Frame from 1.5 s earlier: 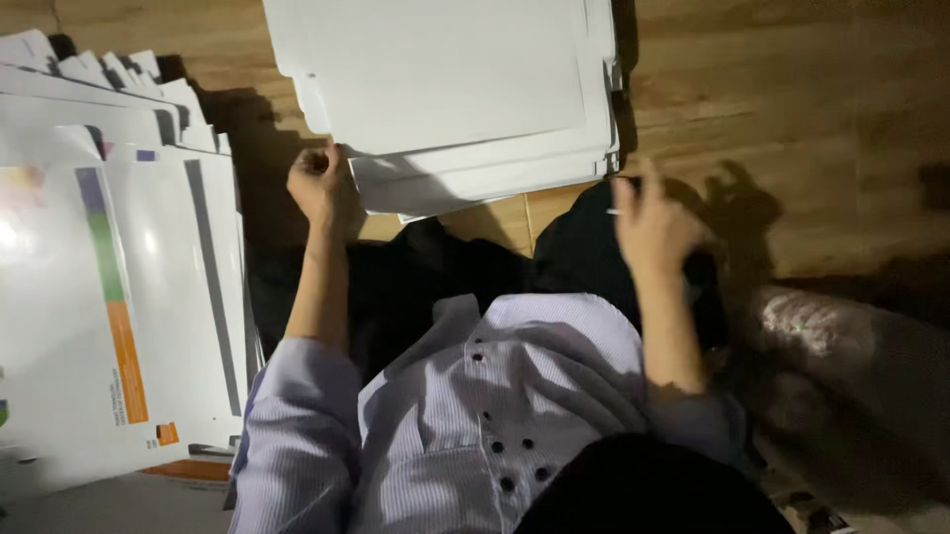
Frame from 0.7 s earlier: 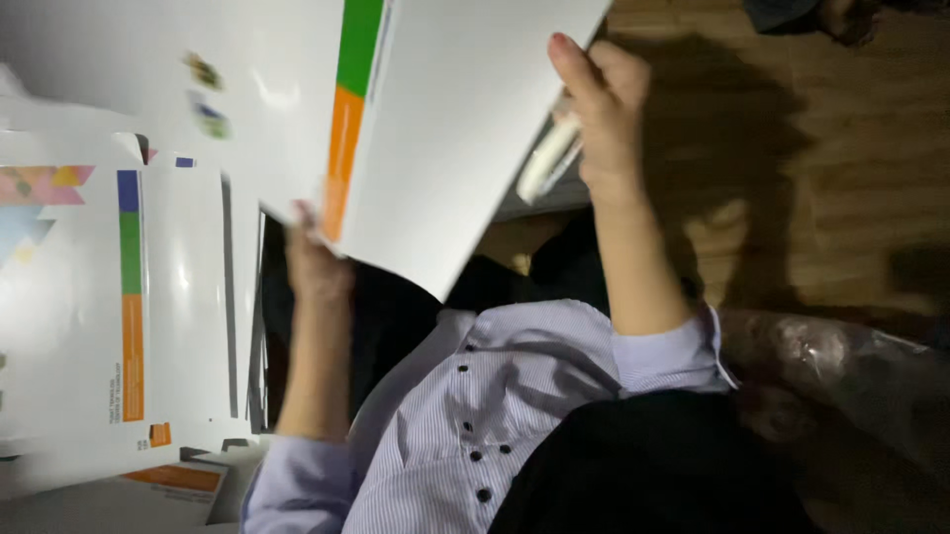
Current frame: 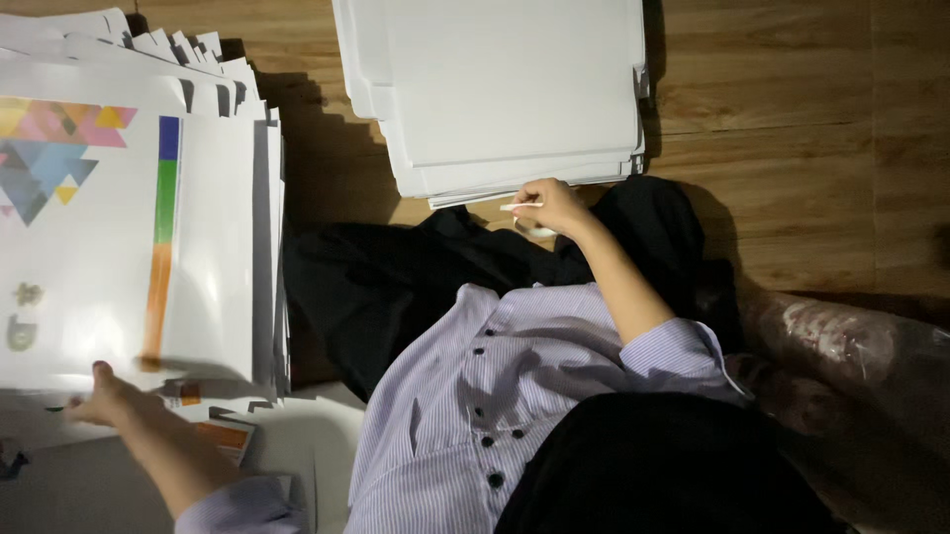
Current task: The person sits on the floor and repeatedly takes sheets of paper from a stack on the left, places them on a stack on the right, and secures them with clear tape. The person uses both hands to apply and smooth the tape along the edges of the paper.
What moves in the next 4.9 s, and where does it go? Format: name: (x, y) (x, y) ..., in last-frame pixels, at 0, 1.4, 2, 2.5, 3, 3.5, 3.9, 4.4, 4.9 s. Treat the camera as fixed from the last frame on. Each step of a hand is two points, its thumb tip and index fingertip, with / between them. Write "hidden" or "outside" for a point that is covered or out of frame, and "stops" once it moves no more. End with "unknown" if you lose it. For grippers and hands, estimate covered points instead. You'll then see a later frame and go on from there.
roll of tape: (534, 221) (490, 231) (449, 189) (447, 189) (447, 190) (448, 195) (501, 183) (576, 166) (591, 174)
white printed paper sheet: (111, 237) (161, 256) stops
left hand: (98, 364)/(64, 407) (436, 218)/(410, 185) (399, 190)/(406, 165) (396, 192)/(404, 167) (395, 167)/(396, 165) (409, 158)/(400, 169) (409, 159)/(403, 166) (414, 159)/(407, 165) (417, 161)/(411, 168)
right hand: (512, 211)/(516, 210) (463, 211)/(466, 208) (423, 159)/(428, 164) (421, 160)/(425, 164) (421, 160)/(425, 165) (423, 161)/(430, 165) (430, 155)/(452, 150) (544, 141)/(552, 140) (569, 147)/(572, 148)

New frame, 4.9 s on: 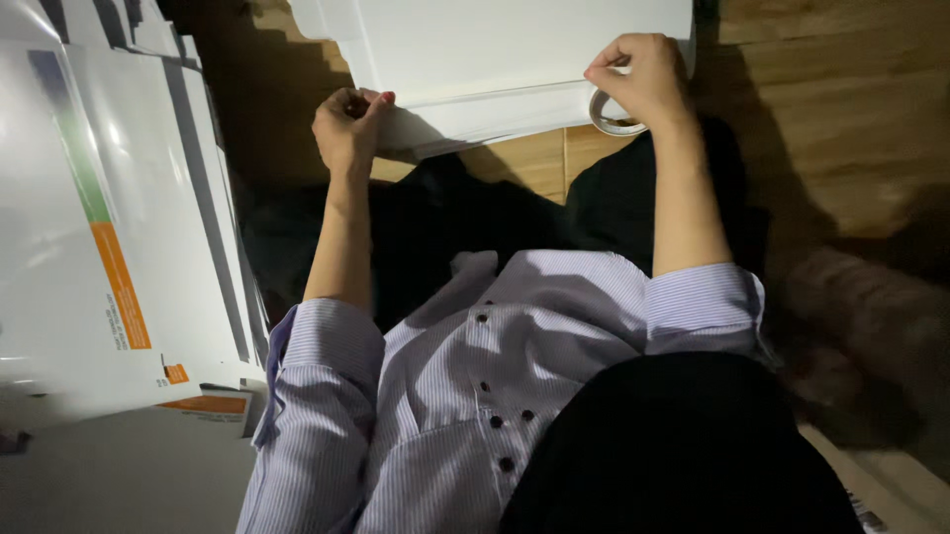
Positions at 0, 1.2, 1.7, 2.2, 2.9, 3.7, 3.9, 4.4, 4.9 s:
roll of tape: (616, 111) (609, 118) (610, 120) (598, 118) (589, 122) (703, 92) (694, 99) (685, 97) (680, 98)
left hand: (386, 96)/(379, 106) (387, 95)/(379, 103) (387, 95)/(378, 107) (509, 137)/(518, 63) (561, 142)/(567, 64) (557, 148)/(568, 67) stops
right hand: (590, 72)/(594, 74) (589, 73)/(593, 74) (587, 73)/(592, 73) (580, 67)/(583, 70) (575, 63)/(581, 79) (679, 64)/(684, 60) (675, 68)/(676, 68) (667, 66)/(668, 66) (667, 68)/(664, 68)

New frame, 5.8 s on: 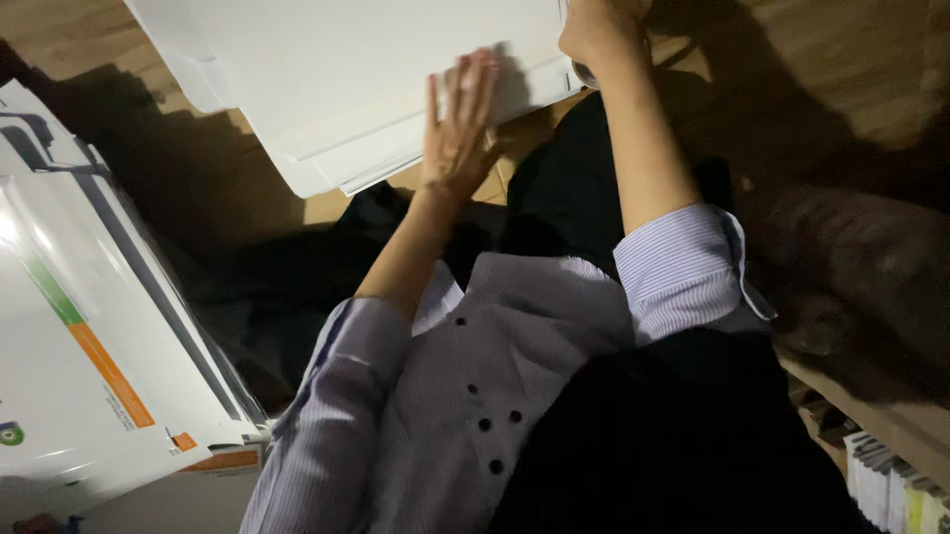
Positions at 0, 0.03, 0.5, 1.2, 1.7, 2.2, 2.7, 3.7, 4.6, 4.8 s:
roll of tape: (588, 72) (587, 72) (594, 71) (702, 76) (583, 166) (557, 191) (377, 385) (369, 184) (331, 188) (325, 171)
white printed paper sheet: (371, 71) (371, 71) (371, 71) (371, 71) (324, 54) (313, 96) (71, 394) outside (10, 368) (10, 368)
left hand: (520, 146)/(495, 66) (530, 143)/(514, 62) (545, 117)/(554, 58) (374, 97)/(347, 43) (223, 139)/(224, 163) (309, 178)/(310, 182) (242, 240)/(303, 201) (63, 391)/(35, 451) (276, 198)/(268, 186) (300, 196)/(249, 168)

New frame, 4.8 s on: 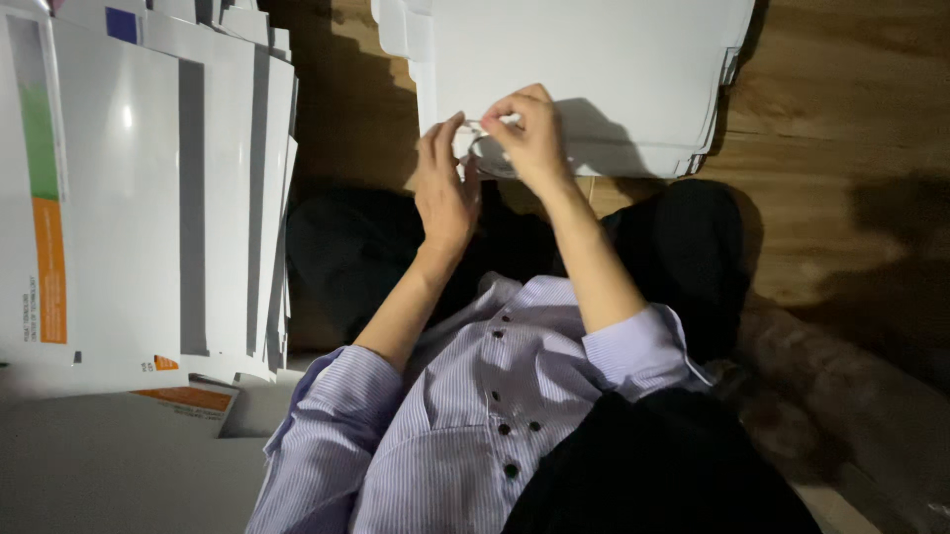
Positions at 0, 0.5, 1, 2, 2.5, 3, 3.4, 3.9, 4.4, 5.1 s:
roll of tape: (482, 148) (624, 157) (495, 165) (484, 165) (484, 165) (486, 164) (499, 174) (587, 164) (602, 169) (594, 173)
left hand: (462, 159)/(439, 116) (463, 170)/(438, 110) (433, 136)/(419, 127) (440, 135)/(421, 126) (438, 135)/(420, 127) (446, 127)/(424, 130) (449, 124)/(429, 133) stops
right hand: (491, 120)/(492, 118) (654, 114)/(654, 117) (474, 129)/(483, 128) (459, 124)/(464, 125) (456, 124)/(464, 126) (459, 123)/(465, 125) (474, 124)/(471, 116) (560, 123)/(566, 131) (582, 129)/(585, 133) (576, 129)/(582, 131)

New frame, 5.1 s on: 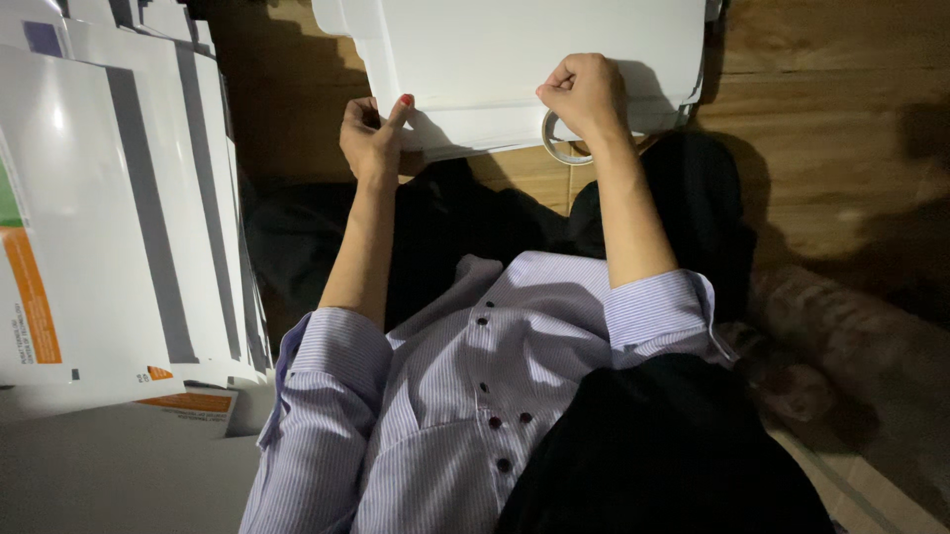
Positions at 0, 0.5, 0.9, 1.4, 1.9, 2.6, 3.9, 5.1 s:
roll of tape: (566, 138) (565, 137) (561, 138) (523, 143) (584, 132) (677, 114) (693, 116) (687, 116)
left hand: (405, 100)/(385, 109) (404, 99)/(384, 111) (420, 106)/(376, 76) (488, 143)/(450, 78) (520, 161)/(496, 83) (547, 154)/(523, 70) stops
right hand: (541, 90)/(548, 92) (540, 92)/(547, 94) (537, 90)/(545, 92) (502, 90)/(507, 92) (545, 76)/(580, 43) (651, 82)/(656, 84) (678, 79)/(684, 77) (671, 80)/(673, 77)

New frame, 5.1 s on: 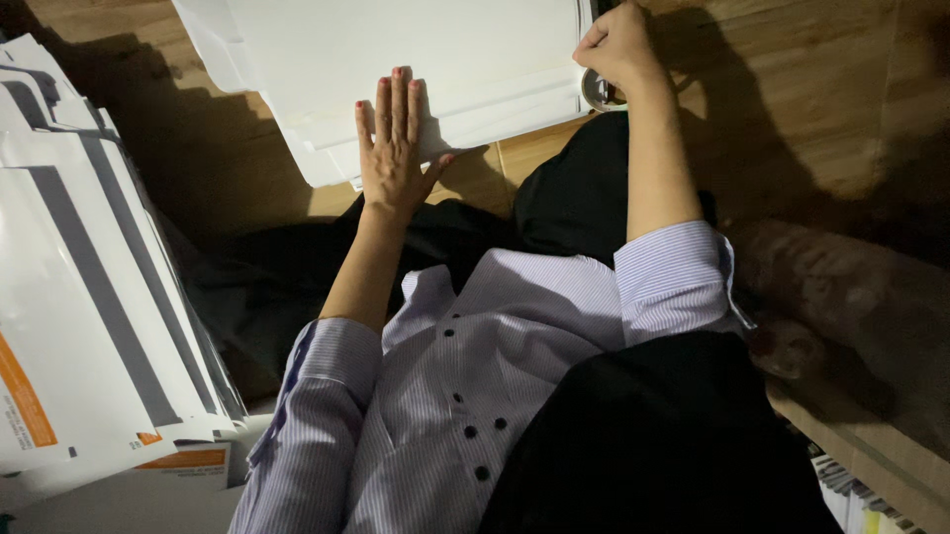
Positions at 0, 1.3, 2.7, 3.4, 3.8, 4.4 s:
roll of tape: (601, 89) (594, 89) (738, 220) (689, 246) (694, 242) (693, 226)
white printed paper sheet: (401, 62) (401, 62) outside outside outside outside
left hand: (455, 158)/(413, 81) (398, 125)/(319, 93) (292, 110)/(235, 97) (285, 109)/(265, 113) (310, 115)/(275, 121) (304, 107)/(273, 113)
right hand: (577, 57)/(577, 54) (581, 57)/(583, 63) (805, 124)/(798, 147) (590, 188)/(620, 163) (596, 181)/(625, 159) (602, 164)/(622, 149)

